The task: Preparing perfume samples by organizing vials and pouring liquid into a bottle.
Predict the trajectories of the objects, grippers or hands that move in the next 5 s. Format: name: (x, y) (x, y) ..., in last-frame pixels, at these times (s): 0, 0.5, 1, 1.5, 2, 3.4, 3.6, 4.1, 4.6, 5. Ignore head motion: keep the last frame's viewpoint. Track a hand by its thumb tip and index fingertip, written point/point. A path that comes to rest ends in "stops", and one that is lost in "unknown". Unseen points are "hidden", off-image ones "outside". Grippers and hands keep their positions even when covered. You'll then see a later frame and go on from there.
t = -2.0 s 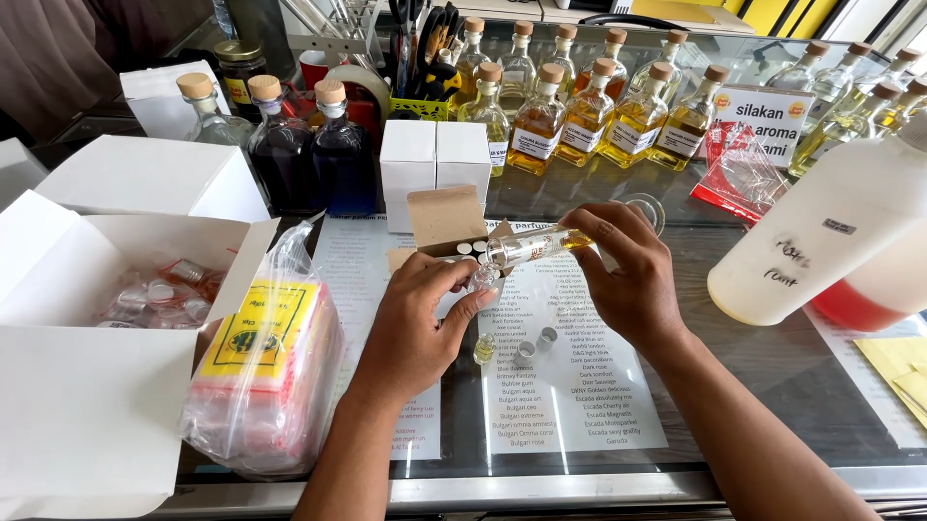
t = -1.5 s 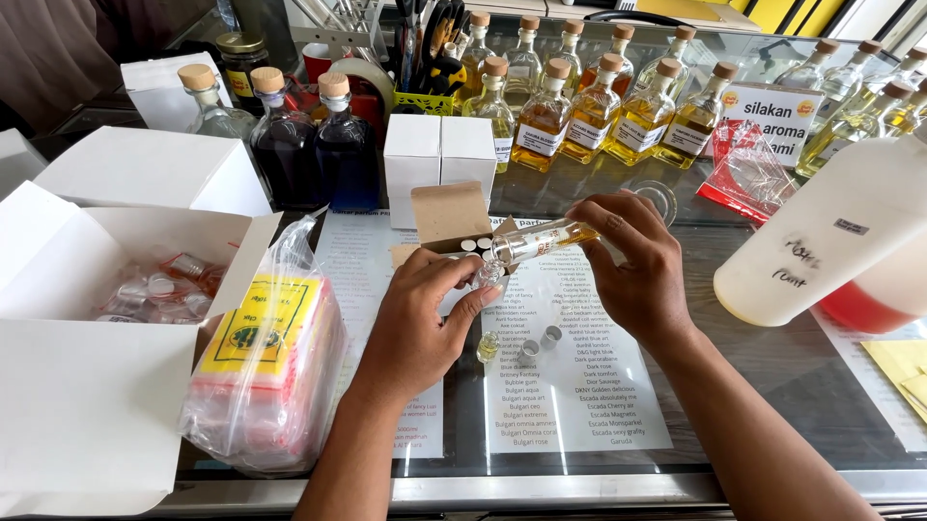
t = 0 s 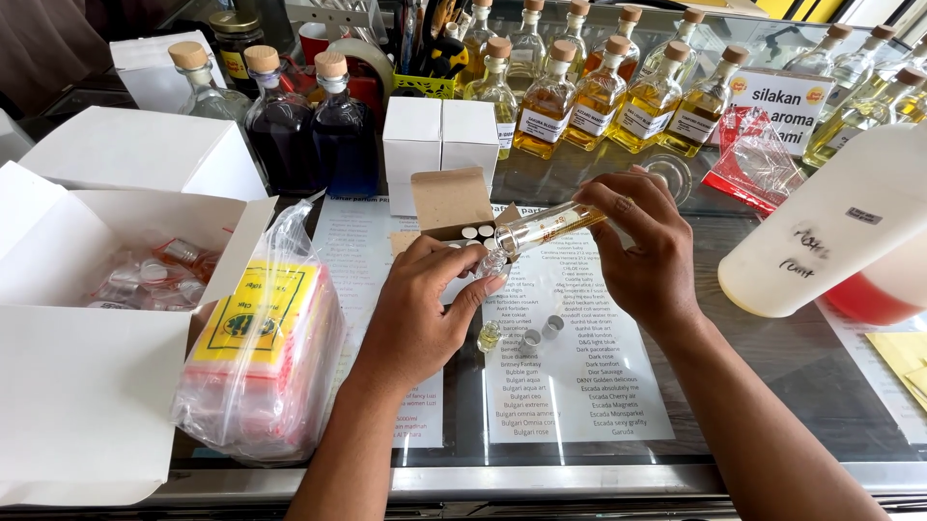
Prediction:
glass graduated cylinder: (587, 213) (586, 213) (585, 214) (585, 213) (586, 212) (585, 213) (584, 213) (572, 222) (562, 228) (629, 174)
small glass vial: (492, 262) (492, 263) (491, 262) (491, 261) (491, 261) (490, 263) (490, 263) (488, 263) (486, 261) (473, 265)
left hand: (494, 279)/(489, 253) (495, 280)/(490, 254) (496, 279)/(490, 253) (496, 278)/(490, 253) (496, 279)/(490, 254) (495, 280)/(490, 253) (496, 278)/(490, 253) (494, 276)/(488, 250) (490, 275)/(483, 248) (476, 287)/(467, 257)
right hand: (588, 213)/(574, 199) (588, 211)/(576, 197) (587, 210)/(577, 197) (585, 208)/(577, 197) (587, 208)/(577, 199) (587, 209)/(576, 198) (587, 210)/(576, 199) (577, 225)/(566, 201) (571, 234)/(563, 206) (598, 208)/(644, 166)

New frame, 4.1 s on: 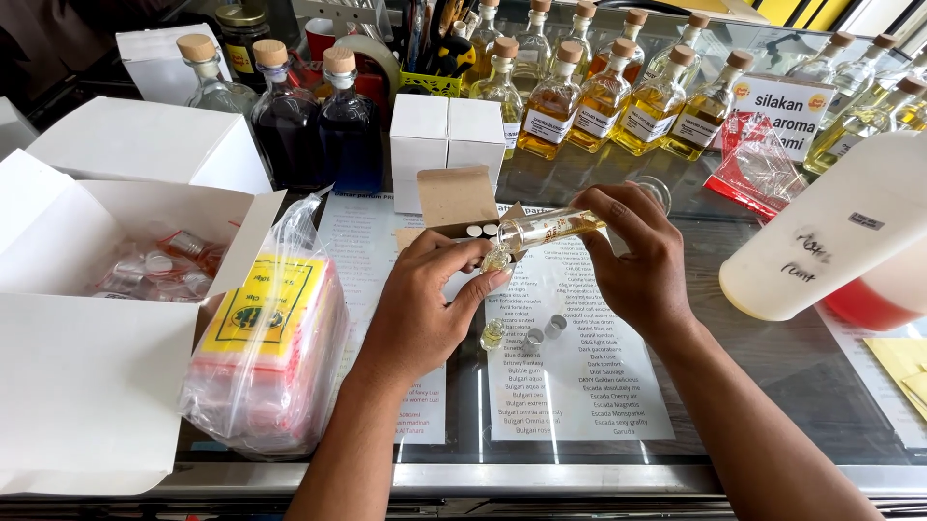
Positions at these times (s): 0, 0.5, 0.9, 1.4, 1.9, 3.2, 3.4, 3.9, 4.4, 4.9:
glass graduated cylinder: (579, 221) (569, 227) (637, 174) (613, 198) (621, 193) stops
small glass vial: (495, 260) (494, 258) (481, 262) (453, 332) (466, 337) stops
silver vial cap: (556, 326) (556, 326) (556, 326) (556, 326) (556, 326) (578, 345) (547, 338) (436, 313) (432, 335) (429, 336)
left hand: (501, 273)/(496, 247) (497, 273)/(490, 246) (484, 284)/(475, 254) (459, 346)/(452, 323) (474, 355)/(464, 323) (577, 422)/(554, 364) (590, 380)/(588, 351) (447, 325)/(434, 315) (436, 347)/(436, 325) (463, 355)/(437, 322)
right hand: (583, 225)/(573, 201) (576, 234)/(570, 206) (605, 208)/(651, 168) (582, 222)/(622, 188) (749, 199)/(703, 192) (602, 343)/(573, 338) (592, 357)/(560, 364) (624, 339)/(596, 346) (568, 297)/(559, 282) (501, 321)/(499, 316)

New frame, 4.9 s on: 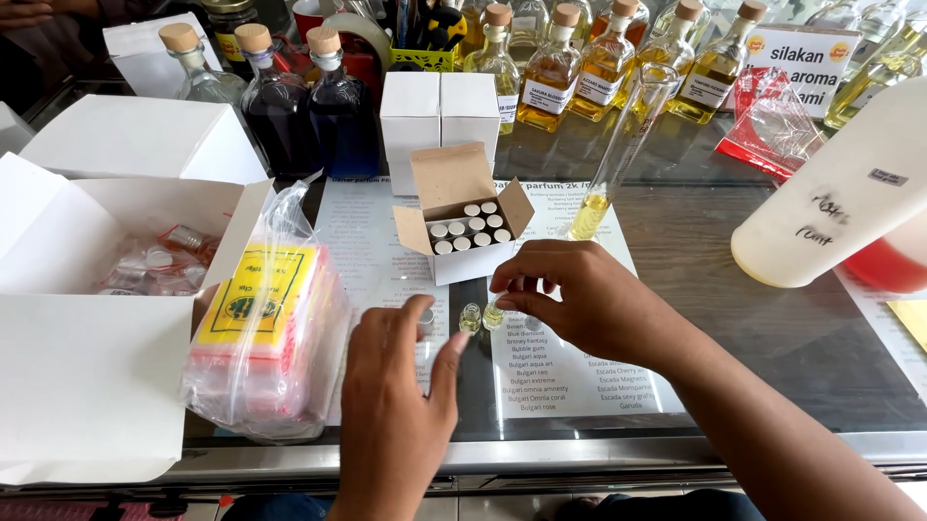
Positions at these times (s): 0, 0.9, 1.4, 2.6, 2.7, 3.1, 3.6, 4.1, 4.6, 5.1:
small glass vial: (492, 314) (527, 295) (528, 264) (506, 284) (507, 285) (500, 292) (442, 262) (380, 260) (434, 250) (500, 254)
silver vial cap: (426, 318) hidden hidden hidden hidden hidden hidden hidden (518, 207) (533, 215)
left hand: (461, 336)/(434, 304) (559, 313)/(520, 271) (544, 276)/(530, 254) (518, 288)/(510, 273) (517, 288)/(512, 274) (511, 289)/(511, 278) (461, 266)/(452, 250) (392, 267)/(389, 221) (455, 259)/(443, 234) (515, 266)/(509, 242)
right hand: (499, 301)/(498, 295) (541, 287)/(542, 276) (551, 256)/(542, 248) (550, 257)/(541, 272) (541, 264)/(540, 270) (538, 271)/(537, 285) (485, 253)/(504, 257) (426, 300)/(434, 311) (514, 225)/(523, 199) (541, 224)/(535, 193)

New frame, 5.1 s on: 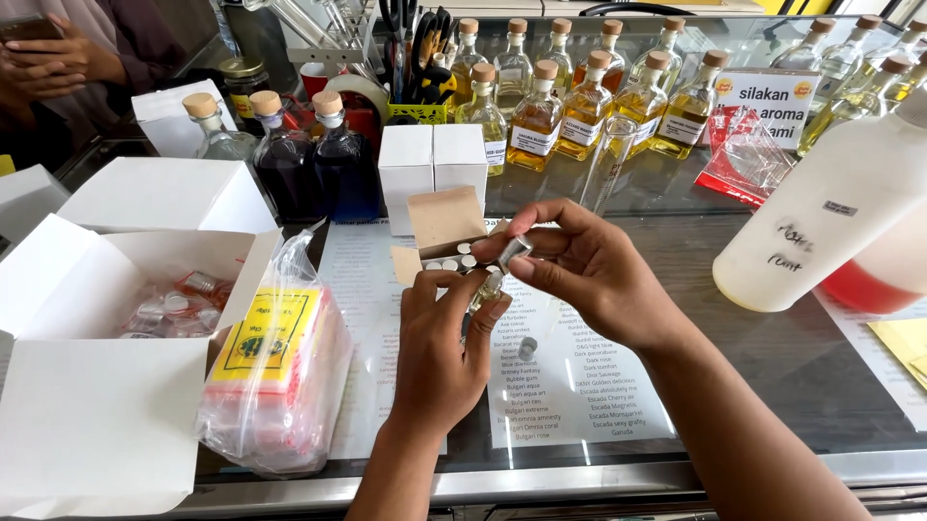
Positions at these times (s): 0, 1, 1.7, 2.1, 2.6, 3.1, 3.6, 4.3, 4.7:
small glass vial: (487, 289) (482, 299) (460, 287) (457, 229) (452, 242) (448, 248) hidden hidden hidden
silver vial cap: (514, 253) (502, 289) (474, 271) (469, 215) hidden hidden hidden hidden hidden
silver vial cap: (527, 347) (527, 347) (527, 347) (527, 347) (527, 347) (527, 347) (527, 347) (522, 338) (525, 316)
small white box of vials: (452, 250) (452, 250) (452, 250) (452, 250) (452, 250) (457, 273) (454, 274) (459, 265) (459, 265)
left hand: (499, 301)/(495, 278) (500, 305)/(492, 284) (480, 287)/(457, 257) (415, 266)/(385, 228) (411, 268)/(397, 239) (437, 273)/(424, 252) (436, 275)/(425, 252) (449, 349)/(438, 333) (527, 318)/(524, 305)
right hand: (519, 262)/(513, 236) (509, 302)/(491, 262) (494, 268)/(485, 261) (468, 217)/(466, 211) (453, 221)/(452, 215) (447, 231)/(447, 226) (449, 252)/(442, 243) (517, 347)/(509, 331) (536, 307)/(519, 333)

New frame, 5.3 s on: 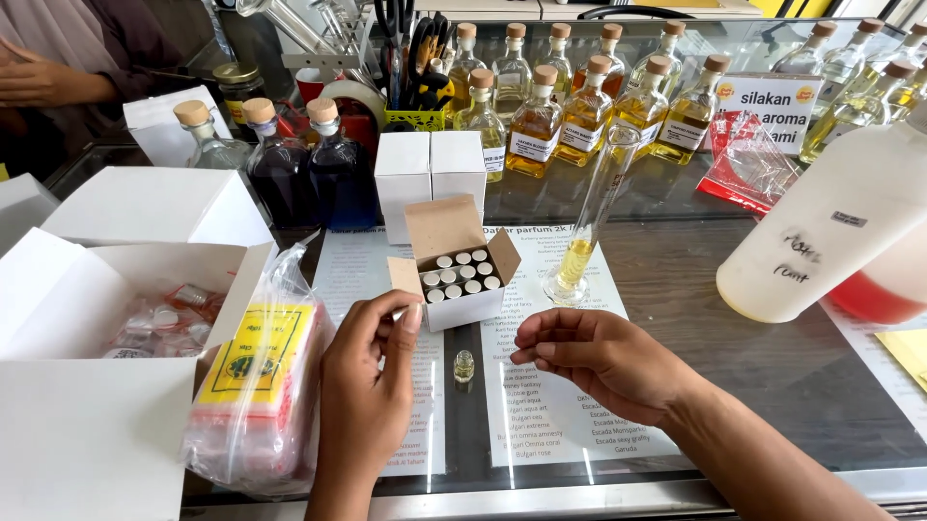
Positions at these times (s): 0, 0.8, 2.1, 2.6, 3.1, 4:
small glass vial: (463, 366) (463, 366) (505, 368) (506, 373) (506, 374) hidden
silver vial cap: (471, 346) (410, 363) (411, 367) (411, 367) (411, 367) hidden
left hand: (412, 314)/(422, 305) (426, 374)/(419, 356) (522, 374)/(504, 365) (527, 376)/(504, 358) (528, 375)/(510, 376) (517, 377)/(497, 395)
right hand: (540, 355)/(526, 338) (537, 331)/(526, 340) (516, 354)/(509, 350) (514, 362)/(518, 365) (525, 357)/(535, 365) (387, 340)/(386, 353)

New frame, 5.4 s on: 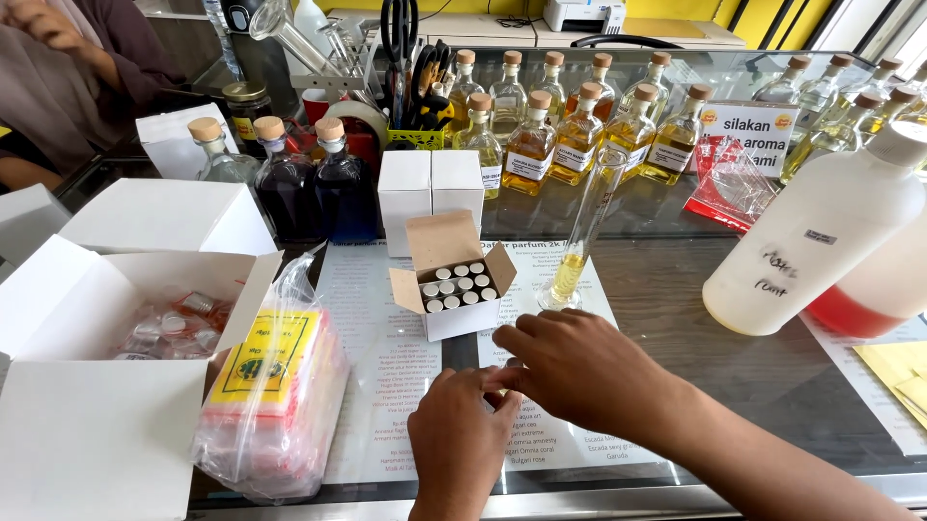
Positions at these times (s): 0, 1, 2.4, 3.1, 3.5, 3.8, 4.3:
small glass vial: hidden (498, 388) (441, 261) hidden hidden hidden hidden
silver vial cap: hidden (500, 373) (454, 248) hidden hidden hidden hidden
small white box of vials: (455, 285) (455, 285) (455, 285) (446, 283) (461, 285) (459, 295) (465, 306)
left hand: (510, 391)/(508, 398) (515, 392)/(503, 396) (433, 297)/(376, 254) (412, 305)/(395, 269) (431, 284)/(434, 284) (434, 302)/(434, 298) (459, 316)/(451, 287)
right hand: (495, 377)/(517, 358) (503, 391)/(497, 369) (454, 250)/(452, 245) (467, 258)/(470, 285) (508, 290)/(498, 269) (486, 283)/(479, 277) (497, 286)/(477, 272)

